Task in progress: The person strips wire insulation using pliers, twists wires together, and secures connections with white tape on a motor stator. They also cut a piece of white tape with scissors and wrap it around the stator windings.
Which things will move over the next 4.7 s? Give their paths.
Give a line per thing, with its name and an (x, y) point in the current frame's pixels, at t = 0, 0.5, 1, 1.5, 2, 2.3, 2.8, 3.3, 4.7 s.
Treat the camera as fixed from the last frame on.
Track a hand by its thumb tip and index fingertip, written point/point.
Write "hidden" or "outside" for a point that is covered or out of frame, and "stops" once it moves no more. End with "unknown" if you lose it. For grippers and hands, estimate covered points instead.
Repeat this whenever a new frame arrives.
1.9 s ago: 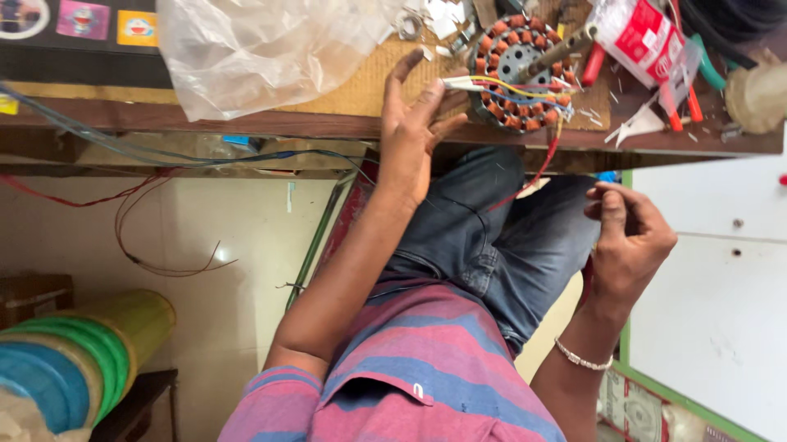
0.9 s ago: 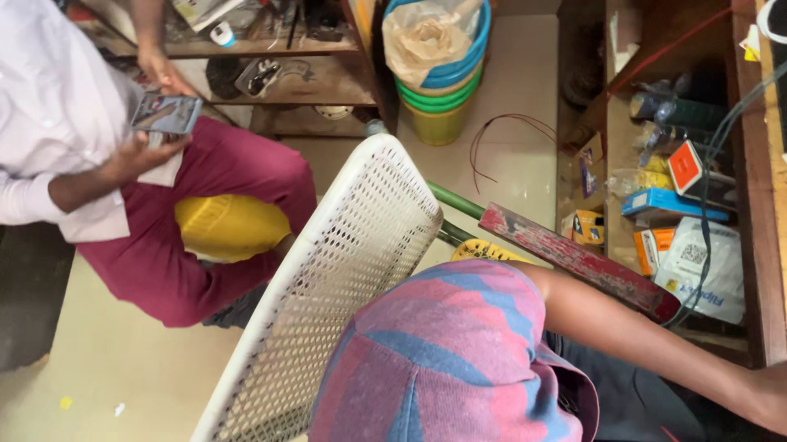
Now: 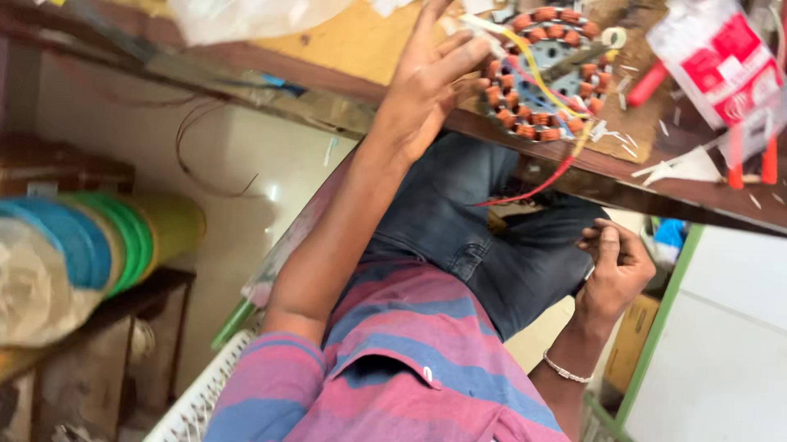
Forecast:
coloured lead wires with white sleeves: (516, 52) (601, 74) (618, 48) (637, 52) (637, 113) (614, 107) (631, 82) (605, 55) (570, 53)
left hand: (467, 58)/(456, 10) (554, 56)/(583, 43) (597, 29)/(621, 18) (604, 56)/(620, 35) (623, 150)/(671, 123) (616, 94)/(638, 86) (621, 89)/(647, 62) (565, 25)/(601, 2) (577, 108)/(594, 84)
right hand: (609, 228)/(600, 221) (704, 182)/(683, 179) (616, 60)/(633, 47) (641, 53)/(659, 31) (619, 126)/(633, 106) (633, 90)/(659, 78) (588, 104)/(628, 88) (624, 135)/(630, 108) (602, 98)/(628, 81)

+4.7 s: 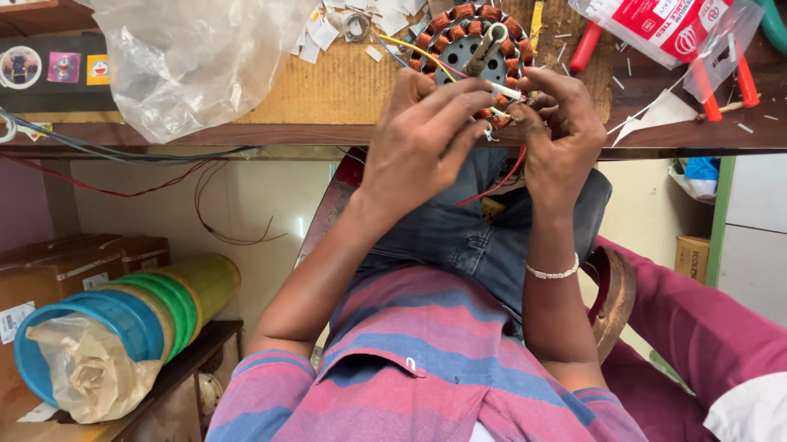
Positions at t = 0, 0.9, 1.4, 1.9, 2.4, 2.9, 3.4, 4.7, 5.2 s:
copper-wound motor stator: (472, 59) (472, 37) (576, 39) (569, 51) (551, 56) (465, 79) (487, 58) (545, 49) (543, 46)
coloured lead wires with white sleeves: (461, 76) (460, 125) (484, 115) (483, 120) (492, 107) (452, 128) (450, 110) (475, 116) (479, 118)
left hand: (481, 123)/(485, 99) (460, 109)/(460, 97) (478, 96)/(483, 80) (485, 96)/(483, 83) (492, 95)/(492, 70) (448, 115)/(448, 99) (453, 105)/(448, 71) (479, 108)/(470, 94) (485, 116)/(480, 98)
right hand: (510, 102)/(527, 81) (479, 117)/(479, 101) (498, 111)/(506, 91) (499, 111)/(513, 88) (508, 100)/(515, 85) (468, 121)/(482, 92) (473, 97)/(483, 88) (491, 102)/(505, 97) (497, 107)/(504, 98)

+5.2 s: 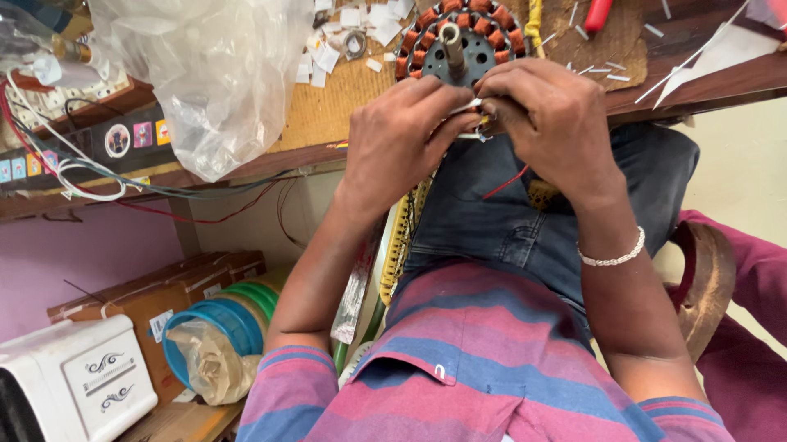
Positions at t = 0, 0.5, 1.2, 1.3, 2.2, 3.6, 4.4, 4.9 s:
copper-wound motor stator: (461, 56) (466, 62) (458, 59) (453, 62) (458, 66) hidden (427, 99) (429, 93)
coloured lead wires with white sleeves: (470, 118) (474, 118) (475, 120) (473, 117) (469, 126) (402, 129) (427, 154) (439, 144)
right hand: (489, 102)/(493, 92) (494, 102)/(499, 92) (498, 103)/(492, 91) (527, 104)/(510, 92) (484, 118)/(484, 108) (452, 105)/(439, 92) (459, 141)/(459, 133) (451, 139)/(457, 133)

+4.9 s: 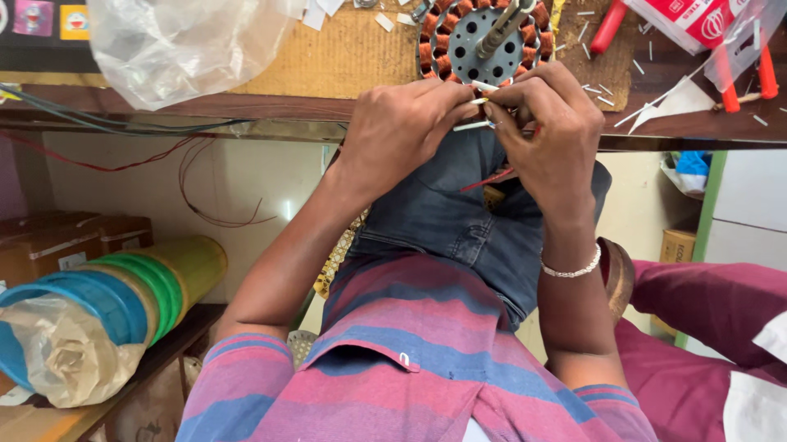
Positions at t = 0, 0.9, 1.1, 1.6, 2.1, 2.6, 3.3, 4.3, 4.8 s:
copper-wound motor stator: (484, 44) (482, 48) (479, 49) (496, 46) (493, 37) (480, 42) (485, 49) (484, 53) (486, 60)
left hand: (470, 112)/(467, 91) (475, 107)/(476, 96) (470, 108)/(480, 96) (482, 111)/(492, 81) (472, 115)/(478, 92) (462, 123)/(463, 105) (455, 119)/(473, 99) (469, 129)/(467, 107) (461, 120)/(465, 104)
right hand: (488, 103)/(501, 96) (568, 105)/(569, 97) (564, 135)/(565, 130) (490, 120)/(504, 108) (480, 123)/(495, 106) (470, 123)/(481, 107) (475, 115)/(487, 112) (476, 118)/(488, 114) (466, 123)/(491, 102)

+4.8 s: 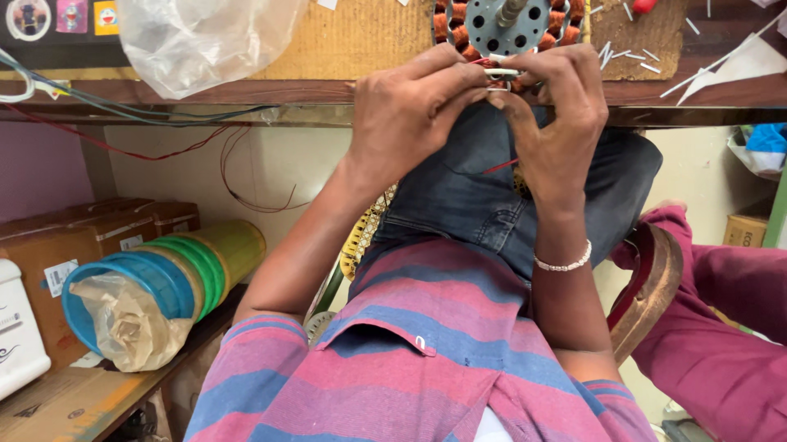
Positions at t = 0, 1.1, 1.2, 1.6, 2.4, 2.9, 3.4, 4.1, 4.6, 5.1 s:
coloured lead wires with white sleeves: (494, 76) (458, 79) (453, 91) (460, 94) (465, 87) (489, 79) (492, 74) (472, 83) (495, 67) (490, 59)
left hand: (480, 93)/(484, 75) (482, 115)/(475, 77) (472, 122)/(456, 92) (470, 125)/(463, 103) (479, 111)/(477, 97) (478, 103)/(479, 88) (489, 92)/(493, 59) (460, 99)/(462, 75) (492, 98)/(515, 70) (517, 81)/(520, 63)
right hand: (487, 96)/(514, 72) (490, 85)/(502, 84) (484, 95)/(497, 92) (486, 106)/(499, 99) (491, 97)/(505, 88) (494, 112)/(513, 90) (598, 128)/(592, 118) (640, 121)/(624, 121) (657, 127)/(639, 131) (691, 151)/(663, 149)

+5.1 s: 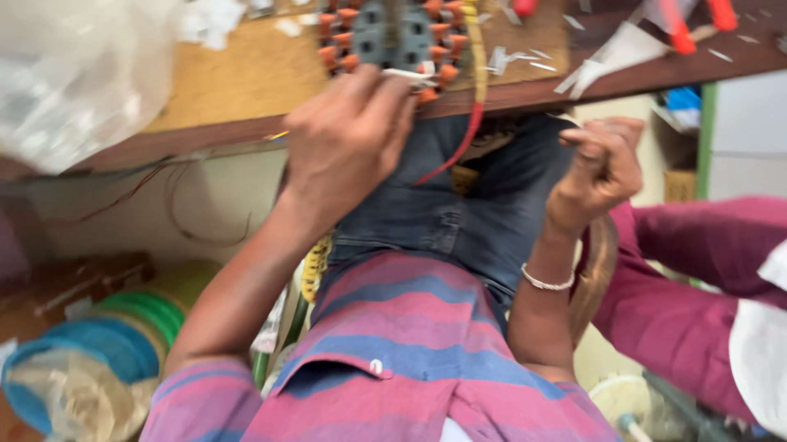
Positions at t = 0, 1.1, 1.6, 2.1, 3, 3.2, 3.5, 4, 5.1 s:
copper-wound motor stator: (393, 39) (396, 21) stops
coloured lead wires with white sleeves: (396, 76) (350, 72) stops
white insulating tape piece: (622, 52) (493, 179) (467, 222) (446, 206) (415, 176) (431, 192) (429, 191) (508, 154) (485, 106)
red and clear cable tie packet: (670, 7) (670, 7) (670, 7) outside outside outside outside hidden hidden
steel scissors: hidden hidden hidden hidden outside outside outside (727, 62) (480, 166)
left hand: (412, 102)/(408, 86) (470, 199)/(474, 171) (444, 227)/(452, 218) (429, 217)/(432, 206) (409, 193)/(407, 187) (420, 208)/(417, 200) (424, 208)/(420, 203) (483, 168)/(489, 159) (474, 119)/(476, 124)
right hand: (588, 138)/(569, 135) (497, 181)/(534, 127) (710, 127)/(694, 126) outside outside outside outside (609, 123)/(622, 99) (454, 253)/(446, 194)

